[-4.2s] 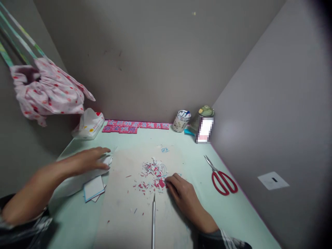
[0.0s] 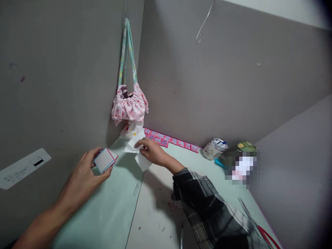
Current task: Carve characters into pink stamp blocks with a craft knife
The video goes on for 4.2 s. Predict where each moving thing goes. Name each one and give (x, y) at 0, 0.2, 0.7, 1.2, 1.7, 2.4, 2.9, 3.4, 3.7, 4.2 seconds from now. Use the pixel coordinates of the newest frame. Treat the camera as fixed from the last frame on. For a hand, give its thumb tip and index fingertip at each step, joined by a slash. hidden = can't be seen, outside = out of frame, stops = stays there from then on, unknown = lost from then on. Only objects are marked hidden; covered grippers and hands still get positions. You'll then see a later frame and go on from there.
white paper tissue: (137, 148) (117, 152) (149, 177) (207, 192) stops
stack of white-faced stamp blocks: (105, 160) (96, 157) (108, 164) (123, 163) stops
silver craft knife: (182, 237) (182, 237) (182, 237) (182, 237) outside (205, 218) (204, 214) (199, 217) (201, 219) (200, 221)
clear plastic knife cap: (137, 188) (137, 188) (137, 188) (137, 188) (134, 186) (162, 203) (165, 203) (167, 209) stops
left hand: (111, 163)/(103, 149) (103, 163)/(91, 145) (113, 167)/(108, 152) (126, 167)/(124, 156) (135, 185)/(137, 179) (164, 199)/(161, 200) (165, 200)/(164, 205) (170, 210)/(167, 209) (173, 214)/(170, 214) (177, 215)/(170, 213)
right hand: (141, 151)/(132, 150) (122, 158)/(115, 160) (164, 182)/(159, 186) (199, 228)/(186, 221) (172, 246)/(167, 242) (200, 210)/(193, 213) (204, 209)/(198, 212) (198, 211)/(194, 217) (200, 213)/(194, 217) (202, 218)/(194, 218)

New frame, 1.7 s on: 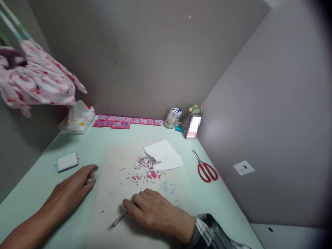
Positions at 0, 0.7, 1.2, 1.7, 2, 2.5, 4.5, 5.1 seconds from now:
silver craft knife: (123, 215) (150, 177) (150, 174) (147, 178) (148, 179) (145, 181) hidden hidden
clear plastic knife cap: (93, 178) (121, 181) (123, 179) (125, 184) (126, 185) (122, 185) hidden hidden
pink dotted drawstring bag: (35, 78) (35, 78) (35, 78) (35, 78) (35, 78) (35, 78) (46, 82) (40, 81)
left hand: (93, 177)/(97, 170) (120, 176)/(123, 178) (121, 177)/(124, 181) (127, 183)/(126, 184) (128, 185)/(128, 186) (129, 185)/(127, 186) (1, 22)/(28, 63) (12, 64)/(17, 59)
right hand: (133, 209)/(129, 209) (151, 172)/(148, 176) (154, 169)/(152, 173) (149, 173)/(148, 179) (150, 174)/(149, 179) (151, 177)/(147, 180) (142, 179)/(137, 179) (142, 179)/(139, 182)

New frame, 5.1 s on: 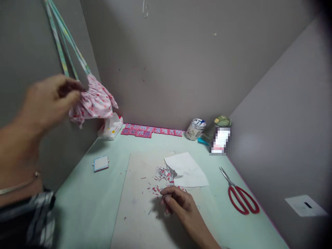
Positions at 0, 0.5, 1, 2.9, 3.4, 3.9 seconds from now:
stack of white-faced stamp blocks: (101, 163) (101, 165) (101, 148) hidden hidden hidden
left hand: (81, 92)/(83, 87) (99, 166)/(98, 160) (97, 152)/(99, 151) unknown
right hand: (165, 194)/(160, 196) (164, 198)/(161, 200) (163, 200)/(160, 201) (165, 201)/(161, 201) (215, 187)/(210, 184) (240, 200)/(240, 193)

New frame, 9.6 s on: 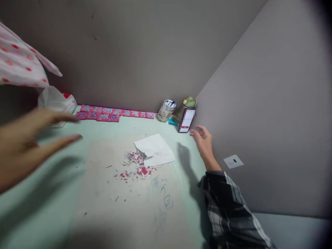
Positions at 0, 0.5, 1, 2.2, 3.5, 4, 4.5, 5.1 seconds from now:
white paper tissue: (155, 149) (148, 150) (158, 126) (124, 152) stops
pink carved stamp block: (114, 118) (114, 118) (114, 118) (114, 119) (110, 178) (111, 180) (109, 182) (102, 184)
right hand: (194, 131)/(192, 128) (160, 156)/(155, 150) (163, 123)/(164, 122) (115, 123)/(111, 116) (110, 183)/(108, 166) (104, 193)/(120, 160) (116, 179)/(119, 170) (113, 184)/(108, 184)

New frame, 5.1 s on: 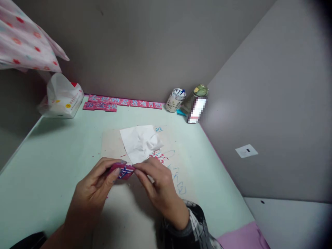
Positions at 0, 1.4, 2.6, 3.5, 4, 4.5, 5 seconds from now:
pink carved stamp block: (123, 171) (115, 179) (119, 181) (134, 176) stops
left hand: (120, 167)/(124, 168) (119, 169)/(122, 169) (124, 166)/(127, 166) (132, 173)/(132, 167) (129, 173)/(130, 163) (126, 171)/(132, 162) (127, 170)/(131, 163)
right hand: (135, 171)/(129, 171) (131, 175)/(126, 177) (133, 170)/(134, 184) (145, 160)/(142, 170) (137, 164)/(136, 165) (142, 162)/(138, 165) (141, 162)/(138, 165)

